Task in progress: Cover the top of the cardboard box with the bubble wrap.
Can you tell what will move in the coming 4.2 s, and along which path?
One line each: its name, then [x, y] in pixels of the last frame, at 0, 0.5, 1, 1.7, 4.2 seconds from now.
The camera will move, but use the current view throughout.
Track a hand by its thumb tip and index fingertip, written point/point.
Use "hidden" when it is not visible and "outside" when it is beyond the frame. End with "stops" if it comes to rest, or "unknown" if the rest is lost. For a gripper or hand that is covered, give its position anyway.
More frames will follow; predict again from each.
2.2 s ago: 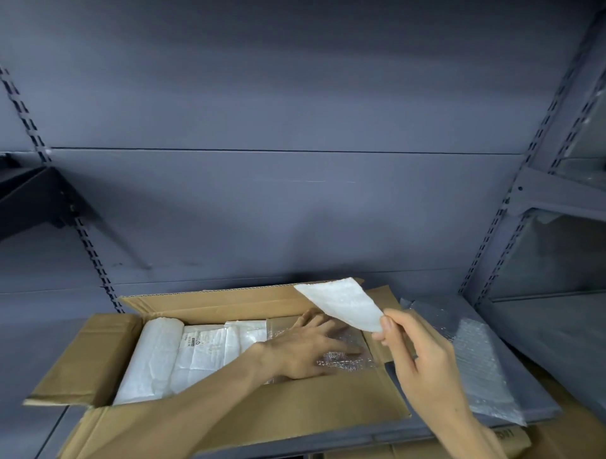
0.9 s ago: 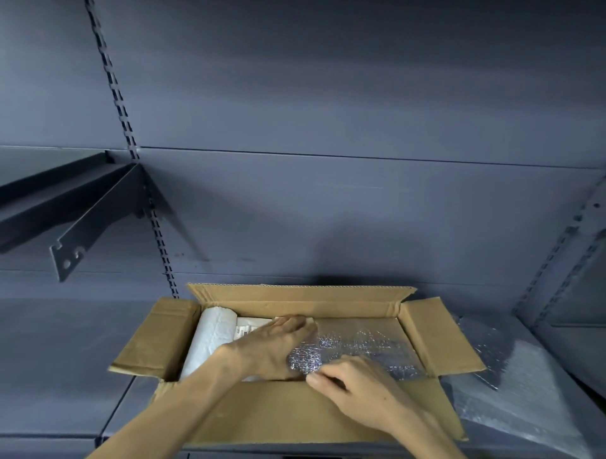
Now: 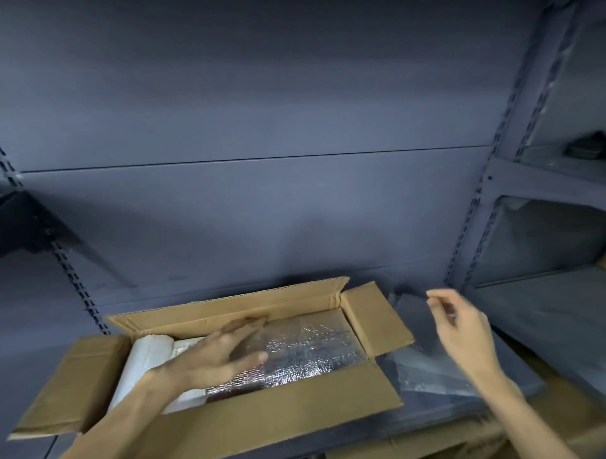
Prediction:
small bubble wrap sheet: [417, 320] [420, 318] [289, 261] [158, 356] [184, 391]
large bubble wrap sheet: [433, 364] [433, 364] [433, 364] [433, 364] [443, 348]
left hand: [263, 357]/[267, 315] [249, 326]/[256, 321] [140, 303]/[162, 302] [172, 376]/[188, 341] [237, 351]/[244, 325]
right hand: [433, 303]/[426, 298] [423, 351]/[416, 343] [293, 317]/[285, 310] [177, 395]/[187, 406] [444, 360]/[439, 360]

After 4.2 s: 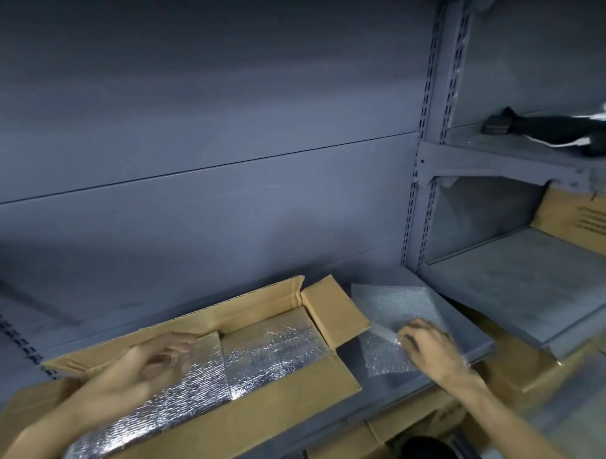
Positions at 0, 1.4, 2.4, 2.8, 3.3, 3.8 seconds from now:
large bubble wrap sheet: [398, 326] [246, 321] [153, 389] [150, 392] [148, 393] [138, 398]
large bubble wrap sheet: hidden [405, 330] [262, 326] [260, 335] [271, 340] [269, 343]
left hand: [191, 369]/[198, 341] [210, 323]/[202, 329] [90, 422]/[70, 404] [115, 409]/[125, 381] [158, 422]/[168, 365] [148, 424]/[159, 353]
right hand: [403, 338]/[399, 339] [374, 358]/[384, 350] [229, 364]/[242, 361] [256, 336]/[251, 328] [256, 357]/[237, 317] [256, 346]/[242, 319]

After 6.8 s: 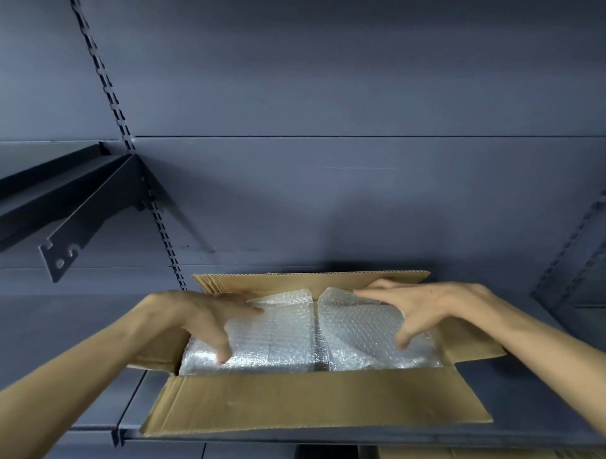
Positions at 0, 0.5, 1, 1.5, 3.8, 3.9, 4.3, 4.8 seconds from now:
left hand: [222, 362]/[264, 307] [302, 371]/[315, 312] [313, 358]/[309, 299] [317, 358]/[309, 299] unknown
right hand: [393, 354]/[350, 292] [349, 373]/[330, 301] [341, 373]/[324, 298] [308, 341]/[321, 303] [406, 360]/[363, 300] [404, 357]/[364, 300] [403, 353]/[368, 307] [412, 326]/[397, 303]

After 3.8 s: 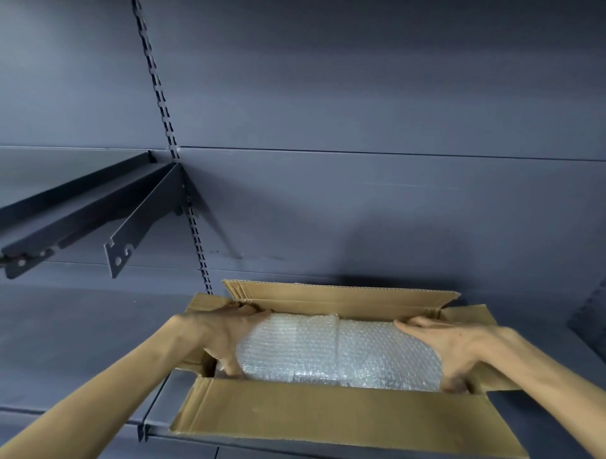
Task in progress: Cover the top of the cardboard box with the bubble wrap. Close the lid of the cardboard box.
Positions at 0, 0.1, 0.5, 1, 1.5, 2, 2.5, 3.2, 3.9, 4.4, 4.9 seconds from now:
cardboard box: [339, 371] [339, 371] [339, 371] [339, 371] [339, 371] [331, 368] [333, 371] [327, 359] [334, 365] [337, 359] [339, 364]
right hand: [433, 383]/[388, 317] [431, 379]/[390, 318] [430, 376]/[393, 324] [442, 348]/[426, 323] [508, 359]/[525, 346] [457, 371]/[435, 363] [441, 327]/[450, 361] [339, 299]/[348, 275] [362, 299]/[356, 281] [449, 297]/[431, 271] [454, 314]/[435, 283]

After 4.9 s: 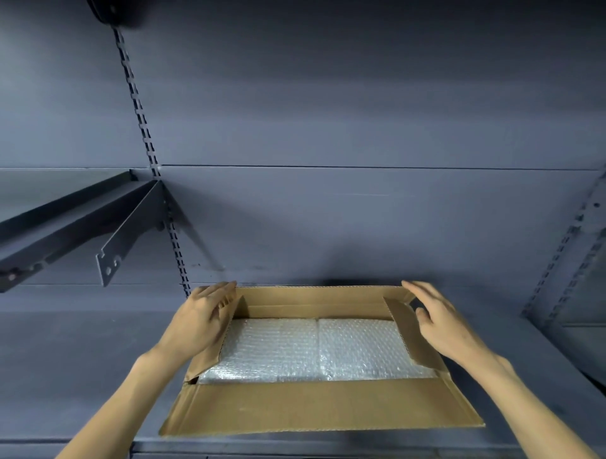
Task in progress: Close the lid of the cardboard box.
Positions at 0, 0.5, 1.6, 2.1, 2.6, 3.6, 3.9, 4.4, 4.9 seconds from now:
left hand: [228, 302]/[233, 281] [228, 307]/[232, 288] [244, 336]/[239, 324] [294, 358]/[280, 284] [298, 419]/[312, 316] [298, 341]/[296, 330] [306, 344]/[298, 311] [299, 333]/[298, 306] [300, 336]/[297, 309]
right hand: [420, 308]/[402, 281] [426, 318]/[406, 292] [399, 336]/[403, 316] [371, 359]/[376, 295] [368, 437]/[341, 327] [356, 346]/[360, 311] stops

